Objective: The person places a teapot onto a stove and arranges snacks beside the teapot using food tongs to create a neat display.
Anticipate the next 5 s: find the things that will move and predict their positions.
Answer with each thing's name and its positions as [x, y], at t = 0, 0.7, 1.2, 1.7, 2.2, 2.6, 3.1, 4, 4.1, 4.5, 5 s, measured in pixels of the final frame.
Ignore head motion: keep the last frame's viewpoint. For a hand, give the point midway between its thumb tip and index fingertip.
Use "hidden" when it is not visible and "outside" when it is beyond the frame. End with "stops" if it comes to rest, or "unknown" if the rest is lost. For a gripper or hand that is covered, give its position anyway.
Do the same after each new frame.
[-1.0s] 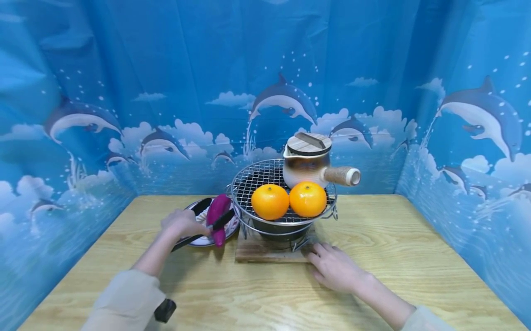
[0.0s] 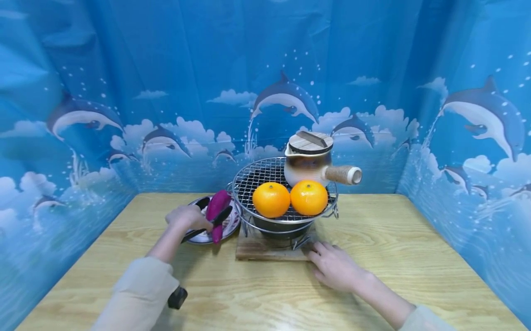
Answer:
black food tongs: [202, 229] [203, 229] [205, 232] [207, 230] [204, 229] [199, 228] [195, 221] [188, 206] [186, 203] [186, 196] [193, 186]
purple sweet potato: [217, 213] [216, 213] [215, 213] [214, 214] [207, 213] [203, 211] [200, 205] [194, 189] [193, 186] [192, 178] [201, 168]
left hand: [204, 229] [205, 226] [206, 226] [205, 226] [199, 225] [193, 227] [189, 223] [179, 206] [177, 205] [177, 197] [184, 188]

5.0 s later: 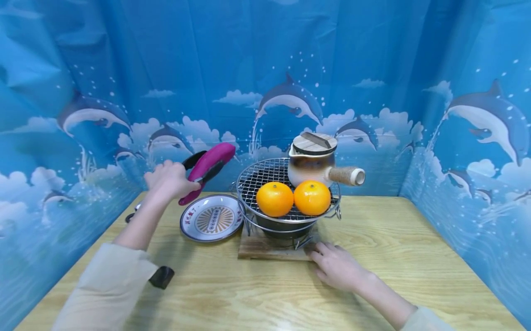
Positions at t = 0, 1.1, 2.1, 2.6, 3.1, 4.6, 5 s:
black food tongs: [198, 184] [229, 171] [249, 175] [252, 179] stops
purple sweet potato: [206, 166] [236, 156] [258, 158] [261, 163] [263, 167] stops
left hand: [189, 186] [220, 174] [242, 175] [248, 178] [251, 181] stops

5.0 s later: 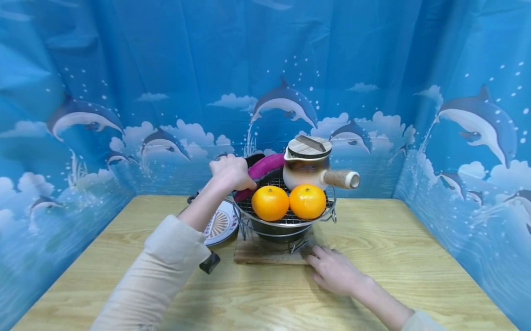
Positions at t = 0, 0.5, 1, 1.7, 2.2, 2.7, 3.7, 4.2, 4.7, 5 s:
black food tongs: [250, 186] [236, 189] [229, 185] [207, 183] [196, 190] [187, 205] [181, 234] [181, 247] [187, 257] [191, 262]
left hand: [250, 183] [244, 180] [229, 175] [206, 169] [194, 178] [186, 190] [181, 224] [183, 241] [189, 247] [193, 249]

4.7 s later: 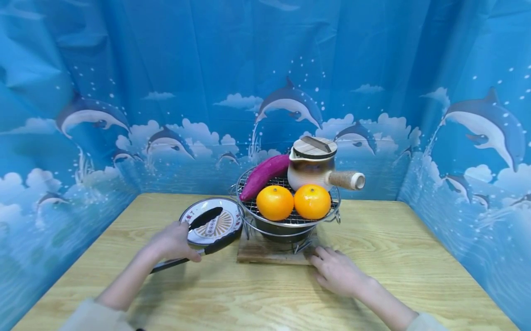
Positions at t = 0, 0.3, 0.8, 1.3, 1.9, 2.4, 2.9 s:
black food tongs: [192, 256] [195, 260] [199, 268] [203, 277] [206, 282] [206, 285] [200, 286]
left hand: [193, 246] [198, 248] [205, 254] [208, 266] [211, 271] [212, 269] [206, 271]

